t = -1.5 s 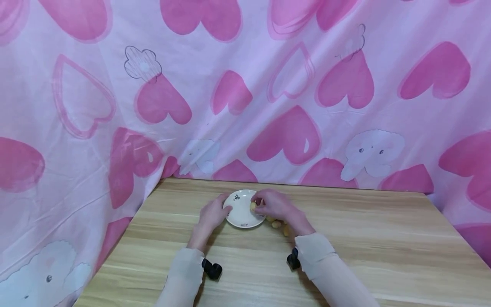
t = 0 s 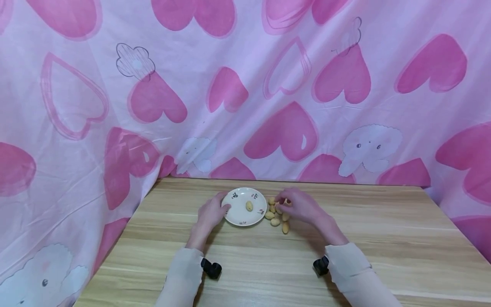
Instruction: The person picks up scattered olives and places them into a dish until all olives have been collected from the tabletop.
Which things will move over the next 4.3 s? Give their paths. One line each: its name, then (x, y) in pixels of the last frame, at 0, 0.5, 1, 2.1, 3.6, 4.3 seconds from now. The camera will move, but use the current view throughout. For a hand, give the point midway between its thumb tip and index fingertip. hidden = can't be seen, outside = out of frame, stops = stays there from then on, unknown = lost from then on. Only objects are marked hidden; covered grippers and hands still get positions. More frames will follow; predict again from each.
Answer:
tan olive: hidden (292, 210) (292, 210) (287, 205) (257, 205) (256, 204)
right hand: (277, 206) (288, 207) (295, 211) (289, 206) (258, 205) (265, 200)

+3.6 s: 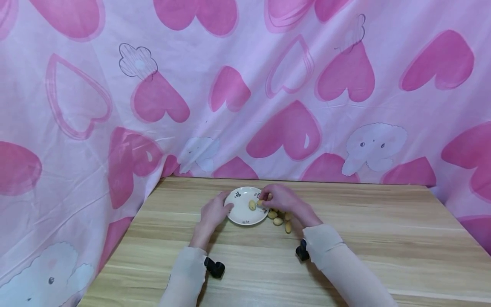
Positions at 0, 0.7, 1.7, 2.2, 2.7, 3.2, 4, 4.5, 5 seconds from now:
tan olive: hidden hidden (274, 200) (273, 200) (273, 199) (268, 203) (260, 207) stops
right hand: (261, 204) (267, 199) (272, 199) (272, 199) (272, 200) (266, 205) (258, 211) (261, 210) (273, 205)

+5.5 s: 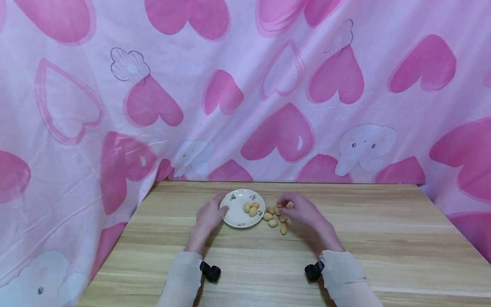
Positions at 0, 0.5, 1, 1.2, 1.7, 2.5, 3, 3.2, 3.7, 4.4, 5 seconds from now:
tan olive: (283, 218) (284, 217) (288, 217) (290, 216) (290, 214) (283, 212) (275, 214) (272, 214) (263, 215) (252, 216) (246, 218)
right hand: (279, 209) (283, 214) (286, 219) (287, 221) (287, 218) (280, 216) (271, 216) (268, 217) (258, 219) (249, 220) (250, 221)

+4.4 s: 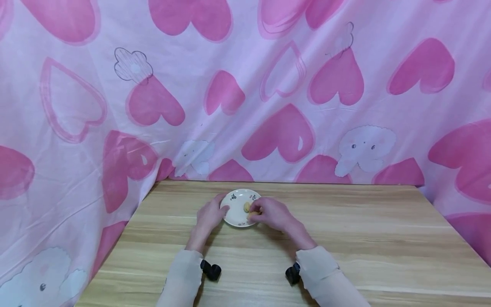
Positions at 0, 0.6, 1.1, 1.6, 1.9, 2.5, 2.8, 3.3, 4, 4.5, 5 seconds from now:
tan olive: (283, 206) (283, 206) (283, 206) (283, 206) (283, 206) (283, 206) (283, 206) (282, 205) (270, 199) (262, 197) (253, 196)
right hand: (249, 219) (250, 220) (258, 216) (268, 213) (273, 210) (281, 207) (283, 209) (283, 207) (270, 201) (262, 199) (252, 199)

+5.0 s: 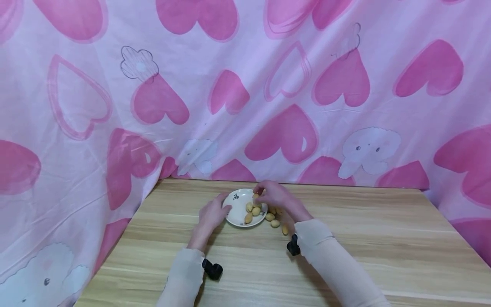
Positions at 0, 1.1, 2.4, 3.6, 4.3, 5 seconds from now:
tan olive: hidden hidden hidden (279, 208) (263, 206) (247, 206)
right hand: (255, 199) (253, 197) (272, 206) (278, 211) (262, 209) (245, 210)

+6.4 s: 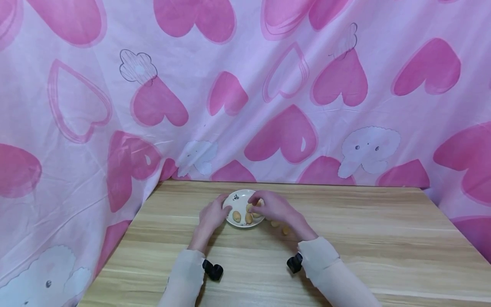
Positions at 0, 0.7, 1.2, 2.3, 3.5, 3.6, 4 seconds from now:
tan olive: hidden hidden (273, 210) (274, 209) (254, 217) stops
right hand: (250, 208) (268, 205) (272, 210) (273, 210) (255, 217) (255, 217) (260, 214)

